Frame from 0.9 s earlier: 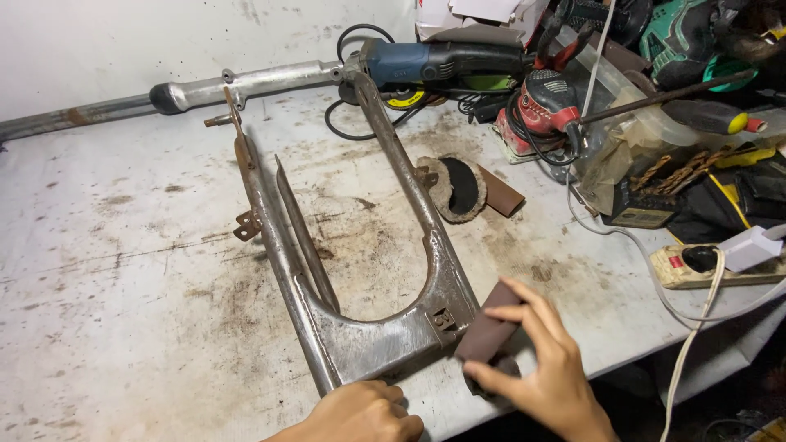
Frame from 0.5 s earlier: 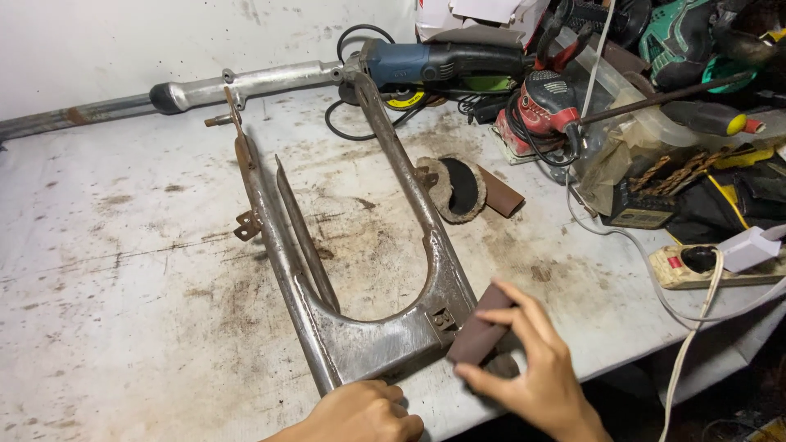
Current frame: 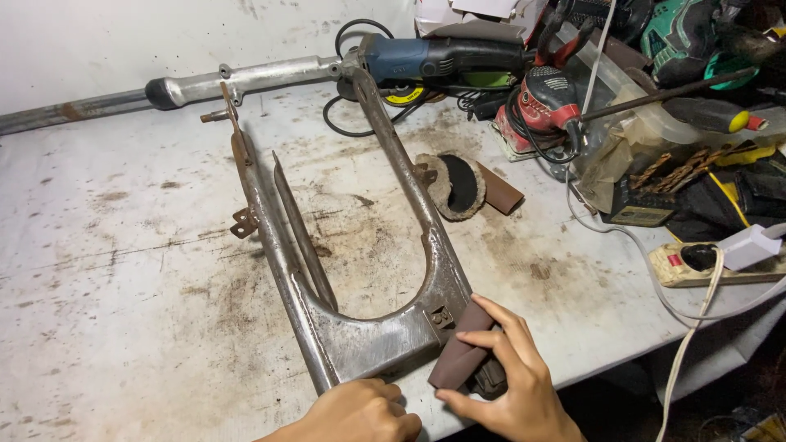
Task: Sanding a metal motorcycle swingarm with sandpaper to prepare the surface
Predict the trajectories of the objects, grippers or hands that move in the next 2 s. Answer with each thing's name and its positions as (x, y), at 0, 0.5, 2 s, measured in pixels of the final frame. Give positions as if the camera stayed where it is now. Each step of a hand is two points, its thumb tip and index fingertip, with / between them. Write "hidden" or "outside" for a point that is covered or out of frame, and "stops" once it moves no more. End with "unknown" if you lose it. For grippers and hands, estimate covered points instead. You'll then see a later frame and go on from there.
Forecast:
folded brown sandpaper: (462, 346) (493, 307) (482, 327)
left hand: (417, 437)/(395, 433) outside/(394, 436) (422, 438)/(392, 435)
right hand: (441, 390)/(461, 334) (475, 337)/(495, 299) (462, 376)/(482, 318)

